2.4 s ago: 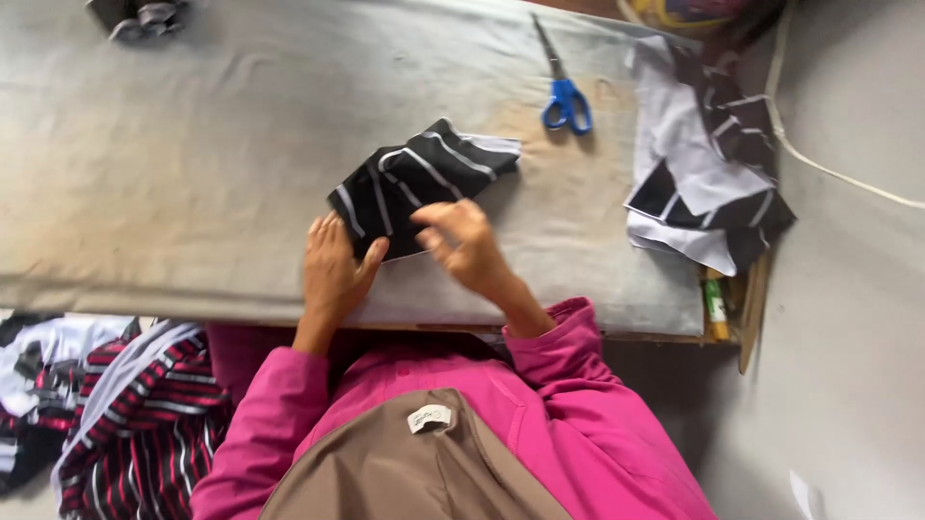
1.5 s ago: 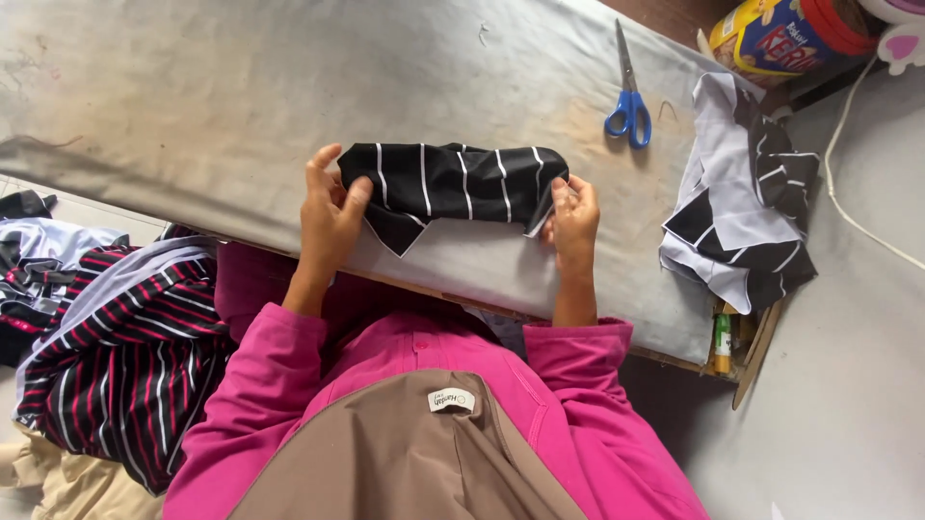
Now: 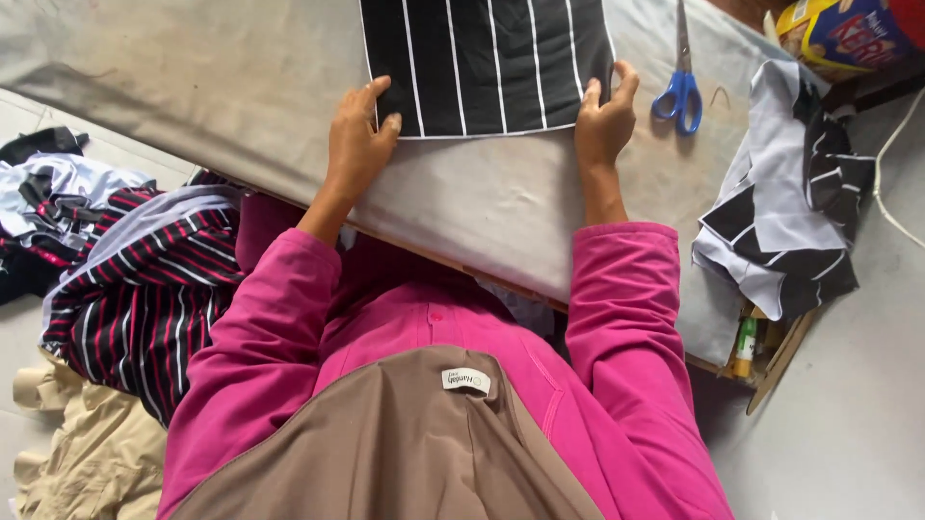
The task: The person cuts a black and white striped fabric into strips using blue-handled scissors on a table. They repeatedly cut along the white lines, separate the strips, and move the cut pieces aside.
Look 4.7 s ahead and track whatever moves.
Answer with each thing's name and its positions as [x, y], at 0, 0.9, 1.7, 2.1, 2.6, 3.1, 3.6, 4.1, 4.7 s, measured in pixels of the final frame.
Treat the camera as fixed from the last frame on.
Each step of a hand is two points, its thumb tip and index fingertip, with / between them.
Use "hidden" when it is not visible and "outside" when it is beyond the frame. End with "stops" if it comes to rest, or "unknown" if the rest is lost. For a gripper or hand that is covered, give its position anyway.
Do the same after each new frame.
black fabric panel with white stripes: [488, 51] [471, 72] [462, 95] stops
blue-handled scissors: [681, 72] [681, 72] [673, 108] [664, 235] [567, 282] [574, 272] [577, 273] [573, 259] [573, 254]
left hand: [392, 118]/[387, 80] [378, 199]/[369, 162] [520, 182]/[514, 143] [519, 181]/[517, 141] [514, 173]/[512, 134] [514, 173]/[511, 134] [525, 201]/[523, 147] stops
right hand: [597, 82]/[619, 65] [586, 171]/[586, 157] [659, 141]/[680, 136] [672, 269]/[660, 269] [580, 309]/[553, 327] [574, 293]/[565, 314] [570, 297]/[569, 316] [565, 280]/[562, 301] [563, 275]/[564, 295]

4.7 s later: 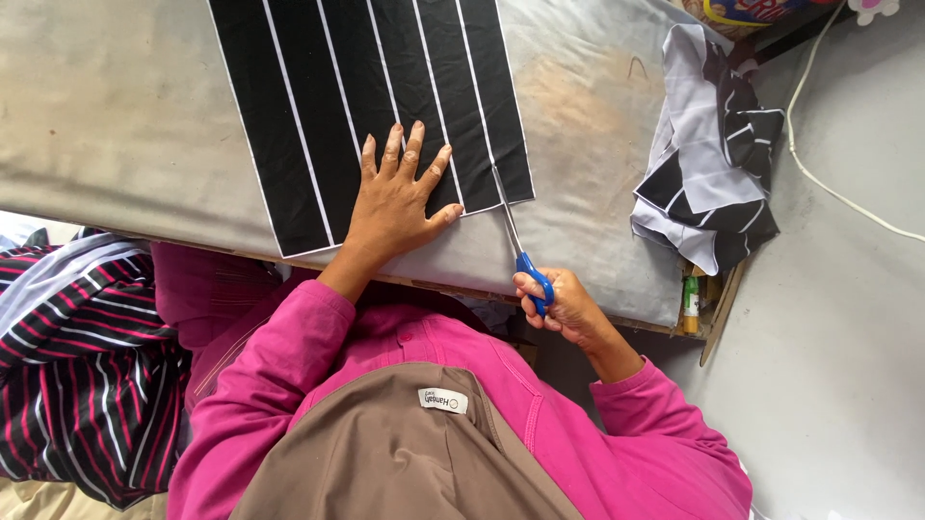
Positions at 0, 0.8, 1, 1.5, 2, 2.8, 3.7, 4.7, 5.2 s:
blue-handled scissors: [520, 253] [516, 235] [512, 231] [505, 216] [503, 195] [500, 172] [491, 147] [484, 108] [477, 82]
right hand: [515, 273]/[519, 292] [515, 248]/[513, 272] [506, 247]/[509, 269] [499, 231]/[504, 254] [497, 207]/[500, 234] [497, 181]/[497, 212] [486, 159]/[491, 188] [477, 117]/[482, 151] [470, 90]/[476, 127]

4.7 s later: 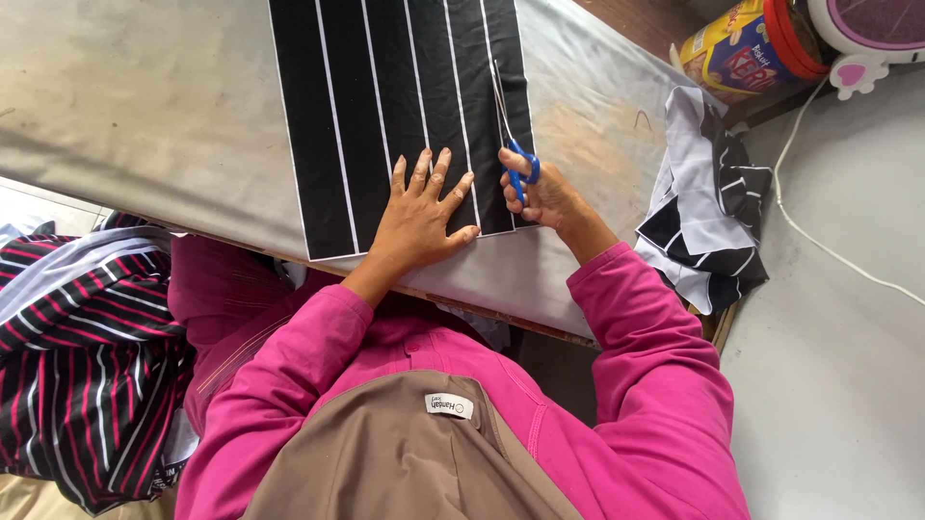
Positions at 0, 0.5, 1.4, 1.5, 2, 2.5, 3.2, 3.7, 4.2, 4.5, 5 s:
blue-handled scissors: [510, 140] [507, 117] [499, 87] [496, 76] [495, 58] [492, 42] [583, 84] [608, 110] [615, 103] [610, 109] [604, 110]
narrow black fabric strip: hidden hidden hidden hidden hidden hidden [516, 111] [515, 112] outside outside hidden
left hand: [479, 230]/[472, 177] [478, 230]/[473, 176] [478, 231]/[471, 175] [477, 230]/[470, 175] [476, 227]/[470, 172] [476, 226]/[470, 171] [481, 228]/[471, 179] [515, 135]/[512, 125] outside [434, 136]/[423, 95] [402, 256]/[395, 246]
right hand: [500, 148]/[501, 179] [496, 124]/[497, 158] [488, 95]/[493, 128] [488, 83]/[492, 121] [488, 64]/[492, 99] [480, 45]/[486, 84] [597, 97]/[552, 118] [628, 110]/[579, 126] [634, 105]/[588, 121] [628, 105]/[581, 119] [619, 110]/[575, 119]

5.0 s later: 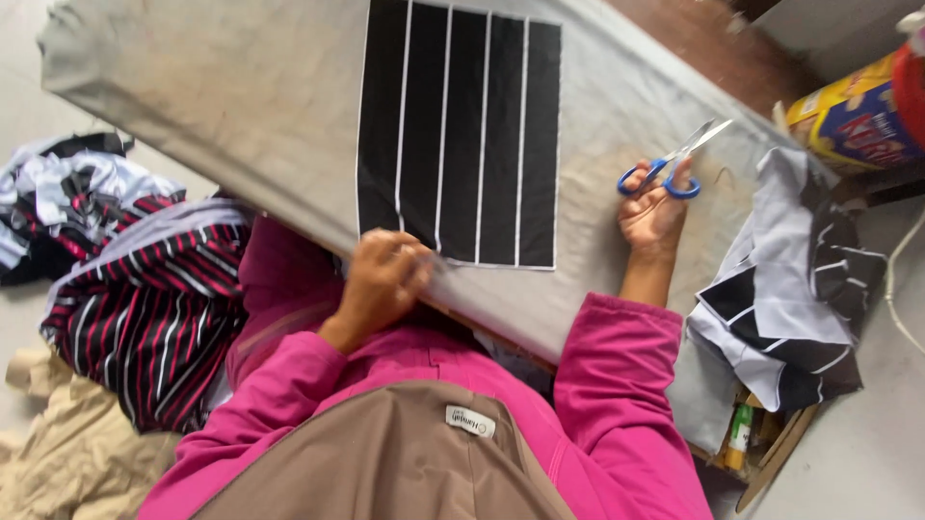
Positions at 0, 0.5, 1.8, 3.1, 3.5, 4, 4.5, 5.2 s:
black fabric panel with white stripes: [460, 137] [448, 157] [402, 135] stops
blue-handled scissors: [672, 159] [665, 162] [518, 350] [511, 312] [513, 298] [516, 285] [516, 270] [513, 248]
left hand: [428, 265]/[423, 255] [379, 248]/[379, 243] [485, 195]/[489, 161] [479, 195]/[486, 160] [480, 196]/[485, 159] [482, 196]/[485, 159] [483, 198]/[486, 158] [495, 218]/[487, 159]
right hand: [688, 160]/[640, 164] [684, 160]/[639, 162] [522, 389]/[528, 405] [508, 334]/[499, 354] [512, 321]/[500, 343] [513, 302]/[501, 326] [511, 285]/[502, 311] [501, 259]/[499, 286]

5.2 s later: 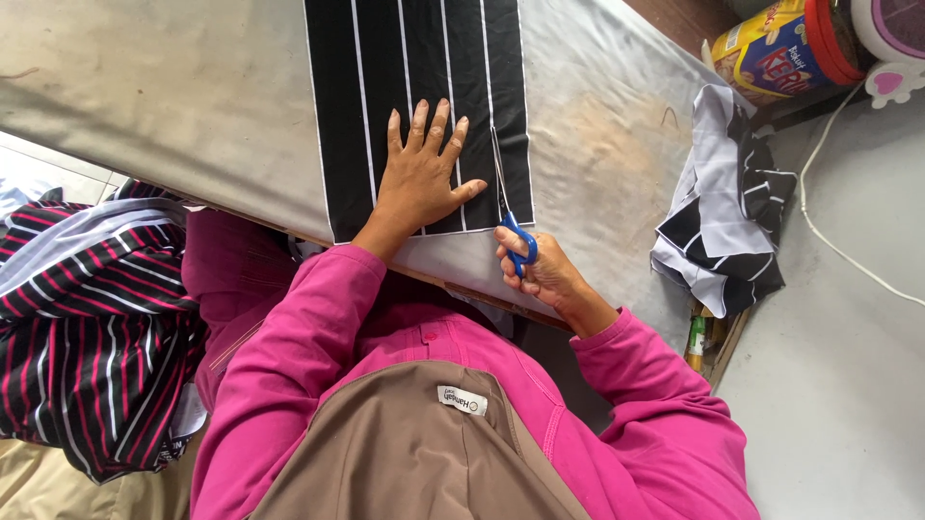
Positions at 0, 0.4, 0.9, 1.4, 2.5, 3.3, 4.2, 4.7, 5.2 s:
black fabric panel with white stripes: [422, 104] [422, 104] [422, 104] [422, 104] [422, 104] [444, 97] [456, 178] [441, 183] [441, 183]
blue-handled scissors: [507, 212] [506, 192] [504, 176] [501, 159] [499, 138] [517, 186] [561, 276] [543, 268] [523, 235]
left hand: [484, 184]/[466, 122] [486, 187]/[460, 118] [485, 188]/[459, 118] [485, 188]/[459, 119] [484, 189]/[459, 118] [452, 235]/[449, 223] [470, 319]/[464, 317] [498, 182]/[498, 135] [481, 179]/[472, 132]
right hand: [499, 226]/[497, 252] [496, 203]/[494, 233] [493, 187]/[492, 217] [489, 169]/[491, 199] [487, 149]/[490, 178] [524, 232]/[536, 222] [568, 325]/[572, 317] [549, 293]/[529, 311] [523, 247]/[509, 276]

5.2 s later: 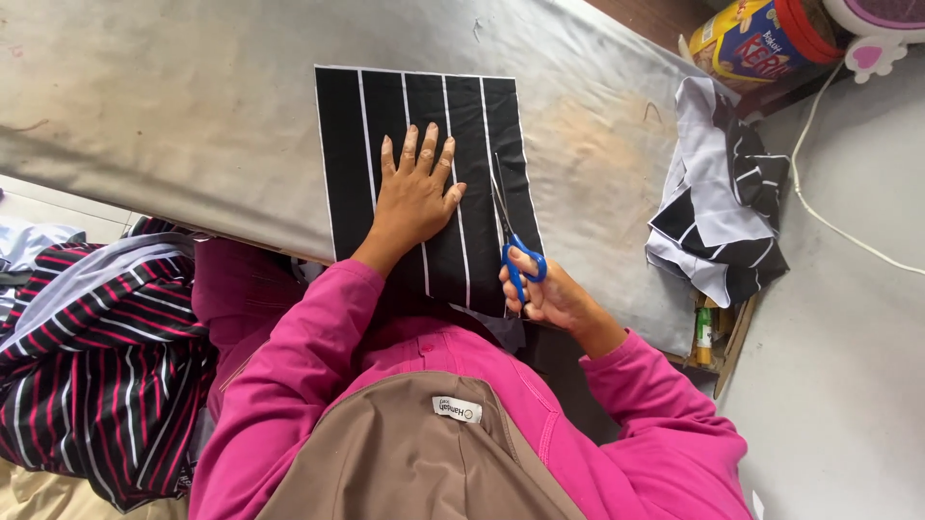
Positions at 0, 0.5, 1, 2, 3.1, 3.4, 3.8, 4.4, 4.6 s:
blue-handled scissors: [510, 235] [503, 220] [500, 208] [496, 176] [509, 133] [597, 97] stops
narrow black fabric strip: hidden hidden hidden hidden [517, 209] [517, 209] [514, 193] outside outside
left hand: [464, 184]/[453, 141] [464, 186]/[452, 142] [464, 185]/[452, 142] [464, 186]/[451, 143] [462, 185]/[450, 141] [469, 185]/[456, 144] [517, 162]/[511, 152] [423, 44]/[412, 36] [442, 76]/[428, 66]
right hand: [511, 246]/[501, 276] [499, 232]/[496, 257] [492, 219]/[492, 246] [486, 183]/[487, 211] [499, 141]/[498, 169] [595, 101]/[571, 120] [607, 97]/[578, 115] stops

